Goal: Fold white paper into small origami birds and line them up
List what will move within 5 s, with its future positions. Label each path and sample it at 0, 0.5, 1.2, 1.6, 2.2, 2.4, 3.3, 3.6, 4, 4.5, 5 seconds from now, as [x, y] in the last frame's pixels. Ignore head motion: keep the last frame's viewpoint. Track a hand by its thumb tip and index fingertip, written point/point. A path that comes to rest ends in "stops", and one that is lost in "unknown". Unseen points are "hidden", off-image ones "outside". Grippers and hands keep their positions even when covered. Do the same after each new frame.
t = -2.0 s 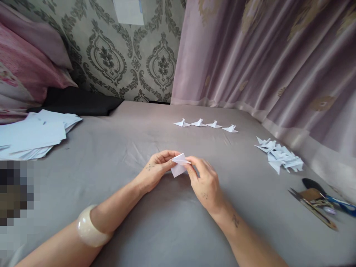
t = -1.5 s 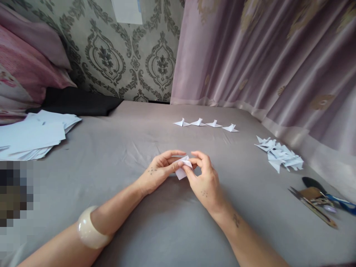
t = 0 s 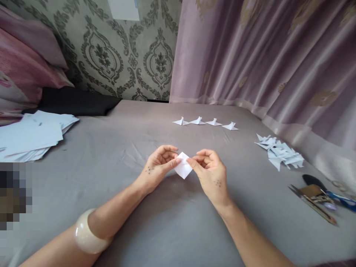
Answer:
white origami paper piece: [183, 165] [184, 170] [182, 160] [181, 158] [181, 166] [180, 168] [182, 165] [184, 164] [181, 164] [182, 168] [179, 152]
left hand: [182, 159]/[178, 154] [188, 165]/[186, 170] [177, 166]/[184, 158] [181, 161]/[180, 162] [182, 164]/[183, 168] [180, 164]/[184, 165] [180, 161]/[182, 163] [183, 162]/[183, 161] [183, 162]/[181, 164] [182, 162]/[182, 167] [179, 146]/[175, 152]
right hand: [189, 159]/[196, 156] [182, 165]/[185, 167] [190, 166]/[184, 156] [186, 162]/[185, 165] [186, 165]/[180, 163] [189, 168]/[179, 165] [189, 166]/[184, 158] [184, 163]/[183, 162] [184, 163]/[182, 162] [187, 162]/[183, 164] [184, 149]/[187, 150]

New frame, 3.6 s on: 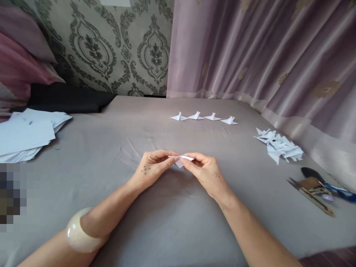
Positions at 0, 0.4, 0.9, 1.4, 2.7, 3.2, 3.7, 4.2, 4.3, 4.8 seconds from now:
white origami paper piece: [181, 161] [178, 160] [180, 164] [176, 148] [177, 139] [183, 137] [175, 136] [172, 137] [174, 136] [178, 138]
left hand: [179, 159]/[180, 158] [180, 159]/[178, 160] [179, 158]/[179, 164] [176, 142]/[172, 148] [172, 132]/[176, 134] [178, 135]/[177, 140] [175, 133]/[176, 140] [172, 133]/[174, 137] [172, 133]/[174, 136] [180, 137]/[179, 135]
right hand: [181, 159]/[180, 158] [181, 159]/[179, 158] [184, 158]/[180, 160] [181, 145]/[184, 146] [183, 140]/[181, 141] [187, 134]/[188, 138] [181, 138]/[182, 133] [179, 139]/[180, 141] [180, 138]/[183, 139] [182, 136]/[179, 134]

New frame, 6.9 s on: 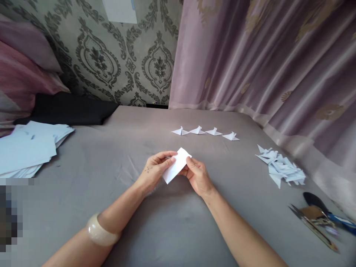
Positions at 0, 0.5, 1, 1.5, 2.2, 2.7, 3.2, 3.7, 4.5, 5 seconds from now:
white origami paper piece: [177, 165] [175, 163] [173, 160] [173, 159] [174, 162] [176, 161] [178, 157] [177, 168] [179, 167] [179, 165]
left hand: [177, 159]/[177, 155] [176, 157]/[176, 155] [177, 156]/[179, 155] [176, 156]/[177, 156] [176, 156]/[177, 155] [176, 159]/[178, 158] [173, 159]/[171, 160] [166, 168]/[169, 167] [178, 184]/[178, 183] [178, 182]/[181, 181]
right hand: [187, 158]/[179, 159] [182, 160]/[178, 155] [173, 173]/[172, 152] [170, 172]/[173, 152] [173, 168]/[173, 155] [176, 164]/[176, 161] [187, 160]/[187, 159] [191, 176]/[184, 171] [198, 183]/[188, 173] [193, 186]/[186, 178]

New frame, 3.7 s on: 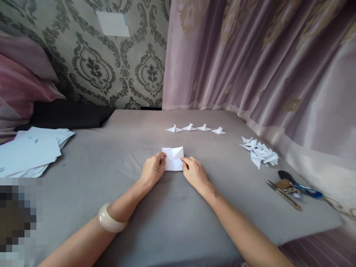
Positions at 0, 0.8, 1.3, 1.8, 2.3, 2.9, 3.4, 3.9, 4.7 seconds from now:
left hand: [163, 159]/[166, 158] [175, 171]/[175, 171] [174, 170]/[177, 169] [177, 164]/[176, 167] [176, 163]/[173, 165] [174, 171]/[178, 170] [174, 169]/[176, 173] [175, 165]/[173, 169] [176, 166]/[172, 168]
right hand: [186, 164]/[180, 160] [192, 169]/[183, 161] [187, 171]/[181, 166] [188, 168]/[185, 169] [188, 167]/[187, 171] [188, 170]/[185, 173] [187, 169]/[184, 171] [187, 168]/[185, 171] [189, 170]/[190, 172]

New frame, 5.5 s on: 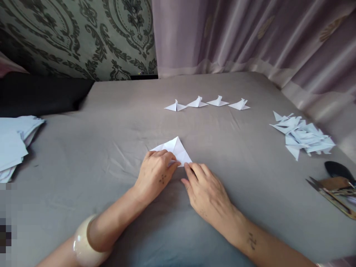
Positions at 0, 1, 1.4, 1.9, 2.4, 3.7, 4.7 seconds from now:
white origami paper piece: [174, 152] [178, 152] [189, 149] [189, 151] [186, 148] [181, 149] [189, 152]
left hand: [176, 162]/[174, 164] [173, 166]/[174, 166] [170, 163]/[174, 157] [175, 170]/[176, 168] [171, 163]/[174, 167] [170, 162]/[171, 164] [179, 178]/[183, 169]
right hand: [185, 179]/[183, 166] [194, 171]/[194, 171] [193, 168]/[184, 167] [189, 170]/[184, 168] [186, 161]/[186, 166] [187, 159]/[186, 163] [211, 152]/[208, 151]

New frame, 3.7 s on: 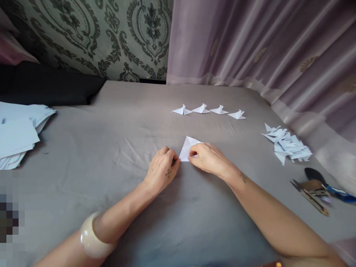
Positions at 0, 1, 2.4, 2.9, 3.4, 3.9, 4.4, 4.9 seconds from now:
white origami paper piece: [188, 148] [195, 151] [189, 150] [189, 150] [188, 150] [188, 149] [186, 147] [186, 153]
left hand: [177, 159]/[178, 161] [186, 173]/[188, 166] [186, 176]/[185, 171] [177, 176]/[177, 179] [170, 175]/[171, 180] [180, 169]/[183, 161] [183, 168]/[183, 162] [187, 174]/[196, 163]
right hand: [193, 157]/[192, 161] [216, 151]/[212, 151] [190, 177]/[187, 162] [187, 177]/[184, 162] [181, 177]/[179, 162] [190, 174]/[187, 160] [193, 168]/[190, 155] [193, 165]/[192, 154]

